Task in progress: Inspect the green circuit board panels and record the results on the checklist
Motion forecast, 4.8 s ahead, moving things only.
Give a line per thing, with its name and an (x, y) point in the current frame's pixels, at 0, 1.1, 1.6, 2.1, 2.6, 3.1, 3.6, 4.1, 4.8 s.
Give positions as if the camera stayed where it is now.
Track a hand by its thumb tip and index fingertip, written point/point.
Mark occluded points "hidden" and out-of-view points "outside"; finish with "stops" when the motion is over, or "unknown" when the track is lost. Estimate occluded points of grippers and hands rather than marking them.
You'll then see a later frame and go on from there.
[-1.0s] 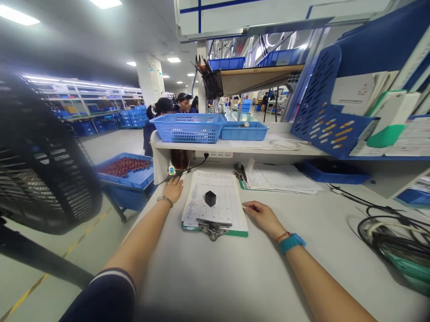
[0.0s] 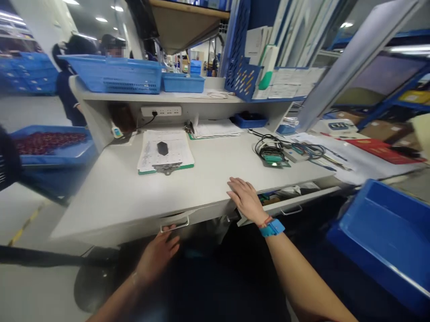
white desk drawer: (172, 221) (177, 246) (178, 259) (179, 262) (180, 268) (181, 272) (187, 264) (180, 255) (180, 255)
small clear bag of metal pins: hidden (147, 258) (147, 258) (147, 258) (147, 258) (147, 258) (147, 258) (147, 258) (153, 249)
left hand: (170, 234)/(171, 229) (138, 282)/(133, 266) (134, 298)/(129, 289) (134, 302)/(127, 294) (134, 313)/(127, 306) (136, 310)/(127, 308) (122, 299)/(129, 274) (118, 249)/(115, 220) (150, 245)/(162, 227)
right hand: (229, 193)/(226, 183) (227, 246)/(228, 233) (232, 260)/(233, 247) (235, 260)/(234, 251) (240, 269)/(238, 258) (239, 268)/(239, 257) (239, 259)/(236, 243) (231, 223)/(227, 200) (226, 213)/(225, 197)

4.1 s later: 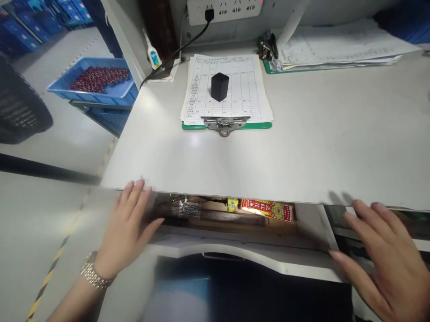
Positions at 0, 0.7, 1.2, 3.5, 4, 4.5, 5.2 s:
small clear bag of metal pins: (187, 208) (191, 206) (198, 206) (229, 203) (219, 206) (222, 208) (232, 212)
left hand: (158, 218)/(152, 189) (190, 211)/(202, 196) (204, 197)/(203, 194) (224, 200)/(227, 201) (221, 196)/(213, 202) (225, 199)/(223, 203) (220, 226)/(220, 218)
right hand: (329, 247)/(346, 214) (322, 227)/(330, 200) (323, 227)/(330, 200) unknown

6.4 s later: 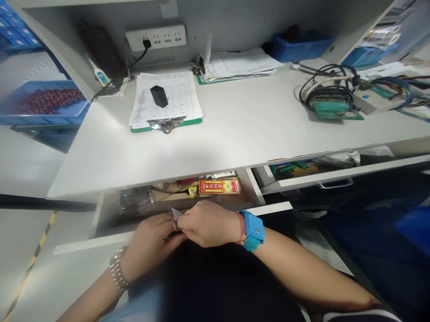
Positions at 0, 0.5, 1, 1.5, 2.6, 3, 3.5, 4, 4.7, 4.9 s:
small clear bag of metal pins: (176, 217) (180, 213) (177, 212) (178, 213) (177, 209) (179, 205) (185, 205) (183, 196) (185, 201) (184, 200)
left hand: (183, 233)/(182, 232) (184, 229)/(184, 229) (185, 229)/(182, 231) (184, 228)/(182, 230) (178, 223)/(183, 229) (182, 218)/(184, 226) (182, 215)/(182, 226) (173, 198)/(172, 193) (181, 206)/(180, 202) (182, 206)/(180, 202)
right hand: (184, 230)/(189, 231) (186, 223)/(193, 231) (181, 223)/(185, 231) (182, 221)/(185, 231) (185, 223)/(185, 225) (192, 213)/(189, 217) (198, 202)/(192, 206) (189, 200)/(174, 194) (191, 201)/(185, 204) (192, 200)/(185, 204)

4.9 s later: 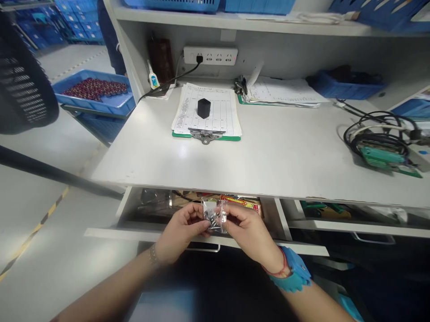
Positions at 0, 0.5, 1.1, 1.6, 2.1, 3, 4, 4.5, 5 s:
white desk drawer: (202, 232) (202, 232) (202, 232) (202, 232) (202, 232) (202, 232) (202, 232) (202, 232) (211, 233)
small clear bag of metal pins: (214, 216) (215, 215) (210, 211) (204, 210) (213, 219) (221, 219) (161, 206) (157, 202) (157, 202)
small metal pin: hidden (222, 208) (234, 207) hidden hidden hidden (227, 205) (309, 217) (277, 217)
left hand: (211, 222)/(208, 216) (211, 221)/(210, 211) (210, 222)/(209, 202) (211, 222)/(207, 207) (212, 220)/(216, 223) (216, 208)/(223, 212) (160, 208)/(163, 200) (160, 231)/(172, 219) (157, 223)/(168, 207)
right hand: (221, 219)/(215, 220) (226, 212)/(227, 214) (236, 210)/(235, 207) (218, 214)/(214, 214) (223, 217)/(217, 220) (231, 212)/(230, 216) (234, 207)/(232, 210) (310, 225)/(308, 219) (286, 225)/(279, 221)

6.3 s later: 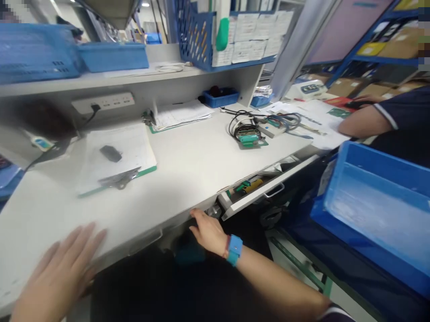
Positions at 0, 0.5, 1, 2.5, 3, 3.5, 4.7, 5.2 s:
black rectangular block: (111, 154) (111, 154) (111, 154) (113, 151) (111, 152) (112, 147) (126, 147) (124, 146)
right hand: (194, 228)/(190, 214) (194, 245)/(189, 241) (161, 176)/(164, 173) (169, 134)/(168, 136) (167, 132)/(167, 133) (165, 133)/(164, 135) (160, 140)/(163, 143) (158, 145)/(161, 147)

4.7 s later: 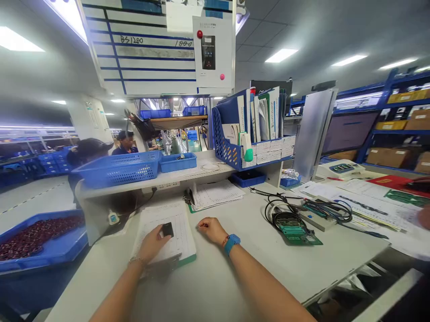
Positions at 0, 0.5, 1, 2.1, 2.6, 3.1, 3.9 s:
right hand: (197, 225)/(198, 227) (194, 229)/(196, 232) (194, 229)/(197, 231) (194, 233)/(197, 236) (195, 238)/(192, 237) (198, 239)/(192, 238) (191, 239)/(186, 235)

